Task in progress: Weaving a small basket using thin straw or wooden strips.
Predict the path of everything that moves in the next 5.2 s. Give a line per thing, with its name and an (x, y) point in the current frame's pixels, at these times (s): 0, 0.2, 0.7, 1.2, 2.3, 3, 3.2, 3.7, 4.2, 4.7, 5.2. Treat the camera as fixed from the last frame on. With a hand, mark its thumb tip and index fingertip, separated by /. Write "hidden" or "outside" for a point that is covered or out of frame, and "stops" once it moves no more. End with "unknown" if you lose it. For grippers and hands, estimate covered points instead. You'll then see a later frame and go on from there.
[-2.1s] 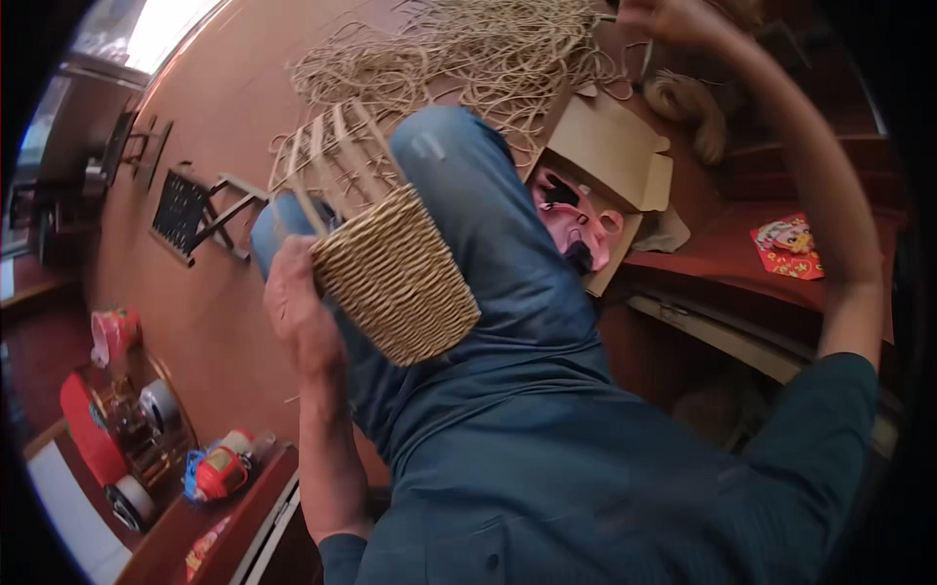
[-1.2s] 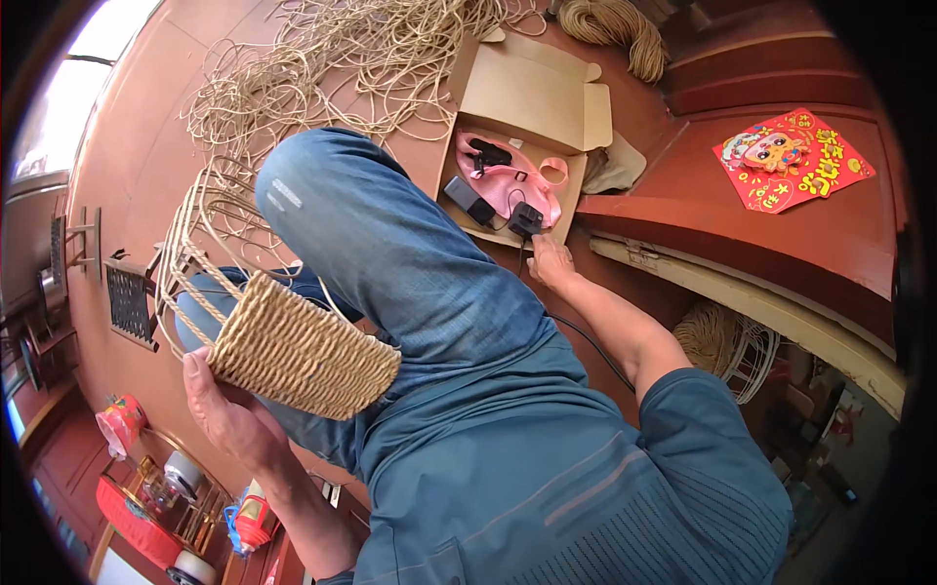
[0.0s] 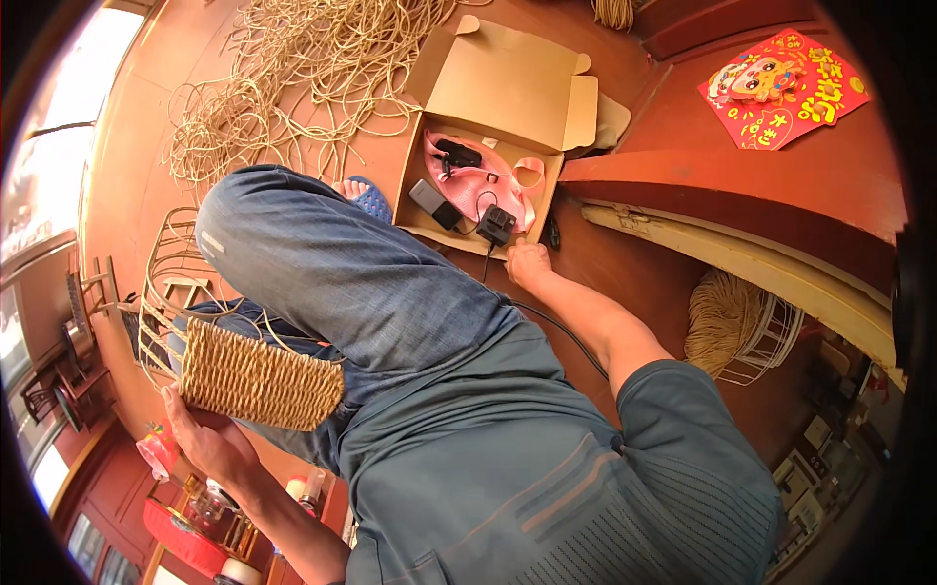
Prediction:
partly woven straw basket: (231, 366) (233, 366) (232, 362) (235, 359) (236, 359) (224, 349) (222, 340) (214, 311) (217, 302) (218, 311) (229, 333)
open cardboard box: (490, 146) (492, 145) (489, 145) (492, 146) (500, 141) (495, 128) (501, 106) stops
long straw cord strand: hidden hidden hidden hidden hidden hidden hidden hidden (275, 121) (244, 124) (87, 195)
left hand: (166, 394)/(177, 376) (165, 393)/(179, 376) (163, 397)/(182, 382) (165, 403)/(187, 392) (170, 405)/(194, 399) (154, 399)/(180, 374) (169, 379)/(194, 366) (168, 382)/(201, 377) (168, 383)/(202, 380) (173, 388)/(203, 380) (147, 378)/(158, 356)
right hand: (505, 264)/(517, 259) (503, 264)/(515, 265) (512, 200)/(515, 183) (517, 138)/(521, 115) (540, 149)/(540, 127) (444, 117)/(439, 104) (390, 120)/(385, 107) (304, 136)/(295, 124) (280, 134)/(275, 116) (249, 119)/(245, 118) (108, 170)/(90, 158)

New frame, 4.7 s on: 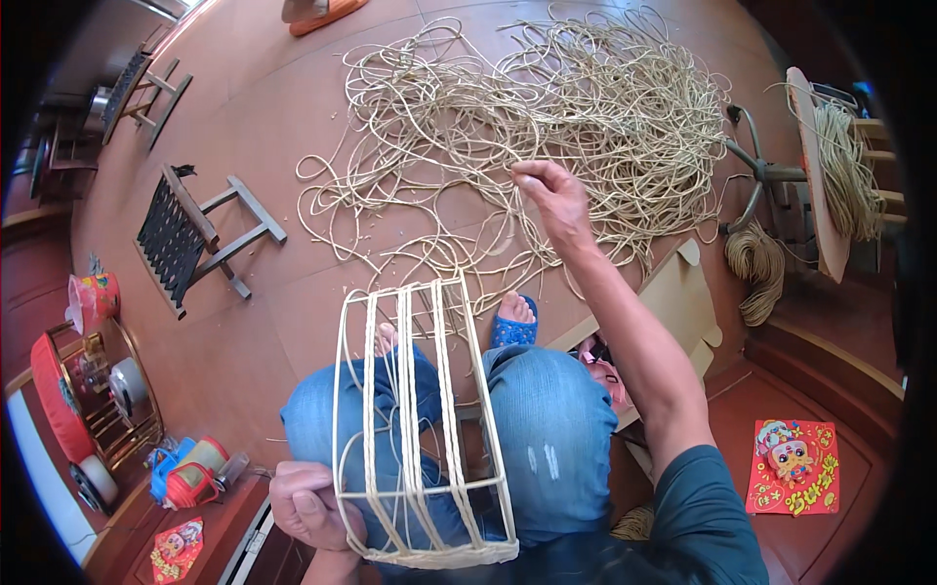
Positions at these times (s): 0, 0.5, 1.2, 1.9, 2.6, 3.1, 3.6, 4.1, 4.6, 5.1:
partly woven straw basket: (422, 446) (452, 505) stops
long straw cord strand: (508, 171) (604, 331) (204, 270) (560, 311) (293, 427) (278, 371) hidden outside outside (211, 206)
left hand: (299, 499)/(322, 478) (267, 484)/(288, 451) (38, 432)/(66, 427) (84, 474)/(69, 414) (122, 445)/(130, 443) (74, 449)/(81, 448) (71, 354)/(80, 348) outside outside (19, 361)/(26, 355)
right hand: (520, 176)/(514, 166) (699, 426)/(721, 341) (802, 199)/(786, 173) (713, 338)/(689, 277) (702, 331)/(702, 305) (800, 207)/(783, 198) unknown

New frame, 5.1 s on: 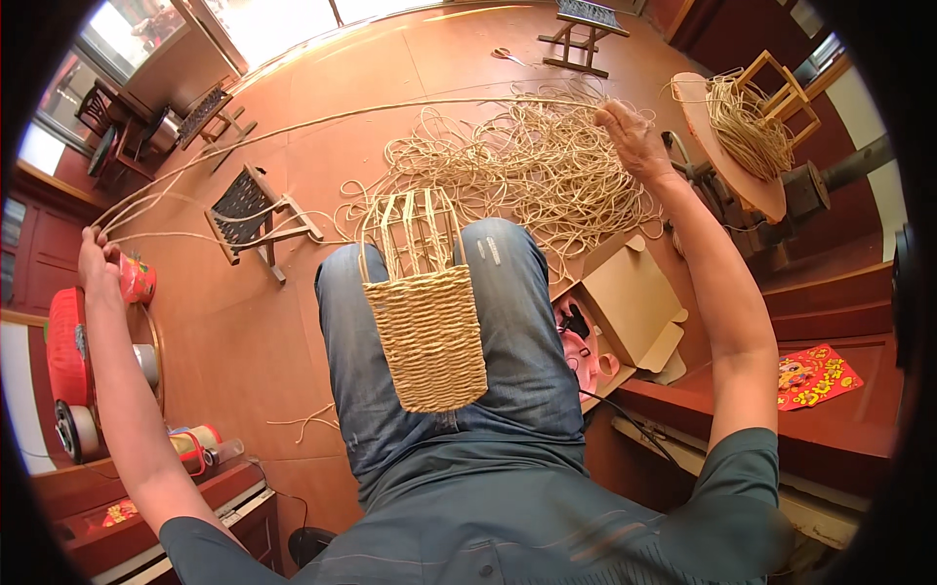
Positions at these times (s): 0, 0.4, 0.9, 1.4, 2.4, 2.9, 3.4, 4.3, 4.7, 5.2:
partly woven straw basket: (423, 304) (423, 304) (423, 304) (423, 304) (423, 304) (426, 305) (404, 269) (434, 306) stops
long straw cord strand: (344, 114) (409, 85) (456, 134) (399, 99) (440, 219) (473, 216) (444, 191) (521, 260) (539, 278) (519, 284)
left hand: (89, 222)/(97, 223) (145, 181)/(150, 173) (430, 130)/(442, 127) (213, 142)/(221, 161) (439, 212)/(435, 232) (365, 259)/(393, 274) (347, 271)/(375, 279) (331, 327)/(355, 320) (365, 332)/(374, 331) (356, 335)/(364, 330)
right hand: (598, 111)/(601, 118) (629, 108)/(625, 114) (486, 142)/(469, 123) (701, 143)/(701, 140) (456, 237)/(443, 201) (480, 232)/(471, 252) (456, 236)/(454, 251) (552, 267)/(537, 263) (552, 275)/(545, 273) (529, 281)/(530, 283)

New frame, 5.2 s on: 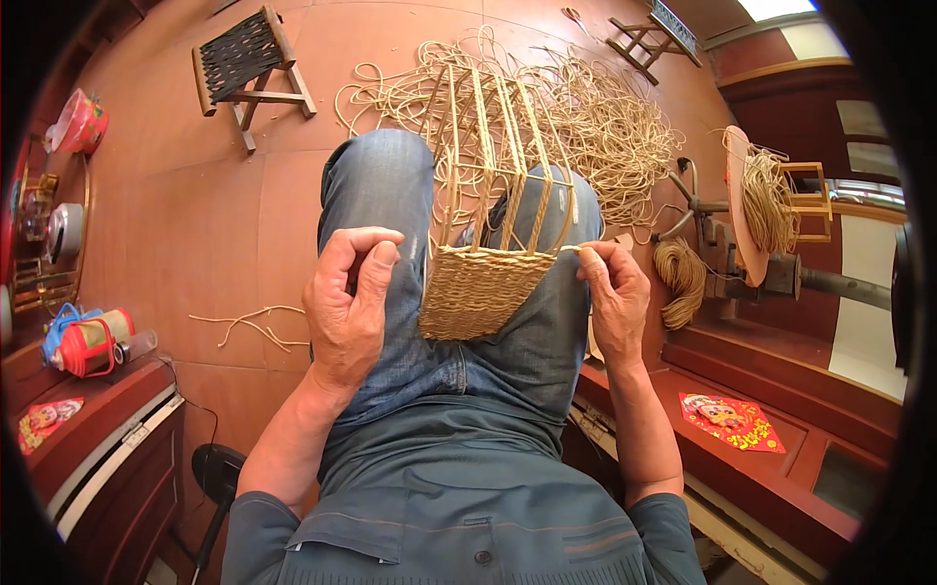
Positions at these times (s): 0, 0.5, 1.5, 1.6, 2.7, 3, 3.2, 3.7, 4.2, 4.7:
partly woven straw basket: (490, 241) (490, 241) (484, 253) (481, 254) (481, 258) (472, 262) (474, 265) (466, 254) (465, 256) (460, 259)
long straw cord strand: (571, 249) (549, 249) (512, 218) (509, 213) (514, 217) (492, 212) (491, 211) (482, 215) (471, 213) (454, 229)
left hand: (388, 246)/(395, 243) (469, 260)/(476, 240) (478, 211)/(500, 195) (486, 201)/(509, 189) (480, 225)/(519, 197) (482, 217)/(507, 196) (483, 217)/(506, 186) (432, 190)/(414, 151) (456, 186)/(431, 148) (425, 199)/(427, 191)
right hand: (586, 251)/(580, 252) (564, 251)/(553, 260) (532, 247)/(533, 227) (525, 242)/(524, 223) (522, 235)/(524, 223) (504, 233)/(506, 220) (493, 232)/(500, 220) (499, 232)/(507, 226) (495, 234)/(503, 228) (487, 245)/(497, 244)

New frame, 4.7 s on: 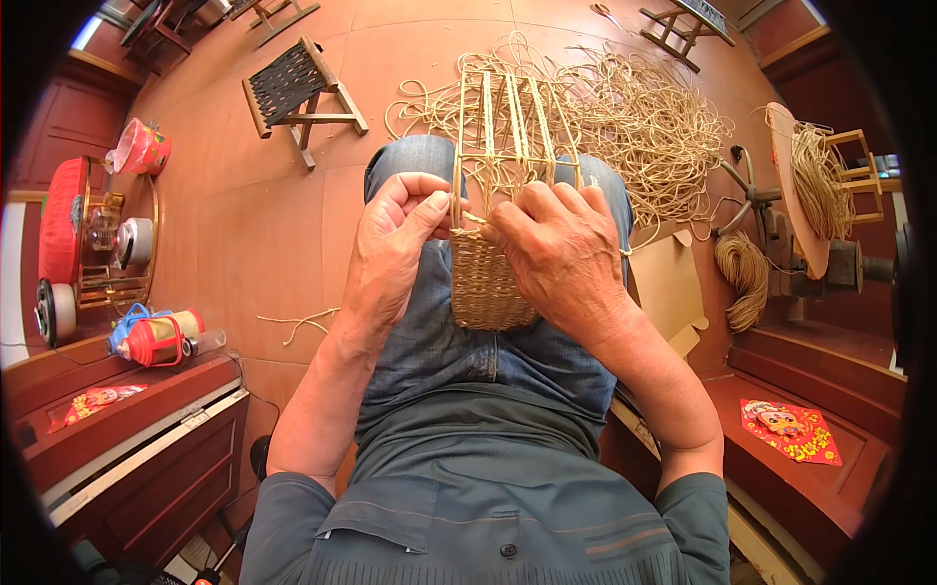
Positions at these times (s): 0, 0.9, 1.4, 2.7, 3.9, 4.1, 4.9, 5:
partly woven straw basket: (486, 249) (483, 250) (480, 251) (502, 238) (509, 241) stops
long straw cord strand: (471, 218) (469, 225) (465, 229) (507, 230) (588, 236) (598, 233) (608, 227) (609, 226)
left hand: (442, 192)/(446, 186) (456, 229)/(447, 196) (455, 237)/(447, 199) (455, 236)/(435, 216) (451, 234)/(433, 218) (473, 247)/(449, 180) stops
right hand: (502, 231)/(512, 229) (498, 232)/(491, 218) (490, 233)/(480, 219) (534, 258)/(546, 223) (623, 232)/(608, 232) (604, 227)/(590, 228) unknown

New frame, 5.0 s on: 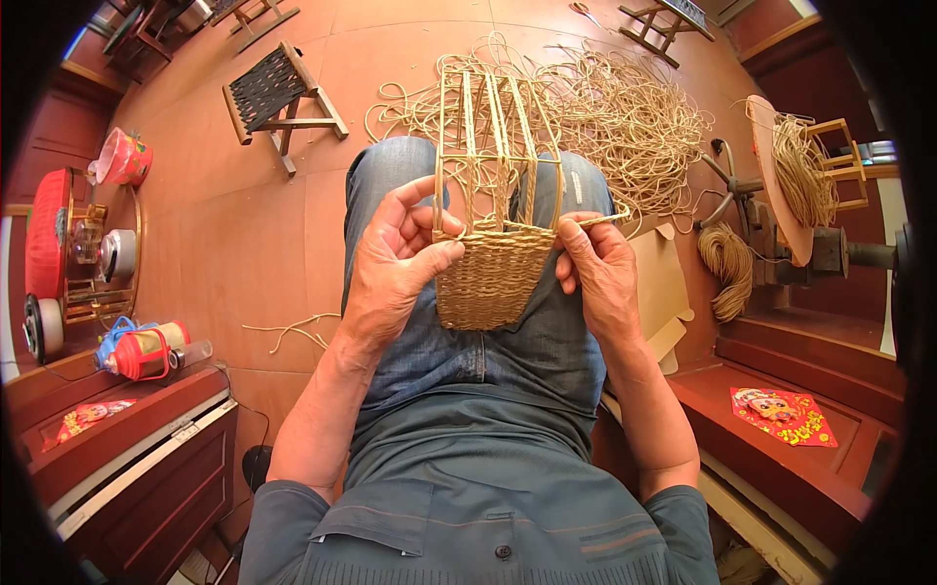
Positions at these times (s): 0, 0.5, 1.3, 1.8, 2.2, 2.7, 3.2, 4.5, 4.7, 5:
long straw cord strand: (591, 221) (596, 221) (595, 225) (609, 250) (600, 242) (555, 173) (555, 169) (535, 140) (548, 141) (559, 141)
left hand: (460, 248)/(437, 181) (455, 245)/(437, 216) (437, 235)/(431, 228) (432, 235)/(427, 231) (434, 237)/(427, 232) (434, 237)/(427, 232) (431, 238)/(424, 233) (407, 240)/(403, 230) (404, 238)/(403, 228) (411, 238)/(407, 228)
right hand: (568, 223)/(556, 226) (568, 222)/(555, 225) (565, 227)/(555, 231) (558, 245)/(564, 239) (554, 247)/(559, 236) (545, 219)/(560, 192) (542, 222)/(541, 177) (535, 244)/(530, 227) stops

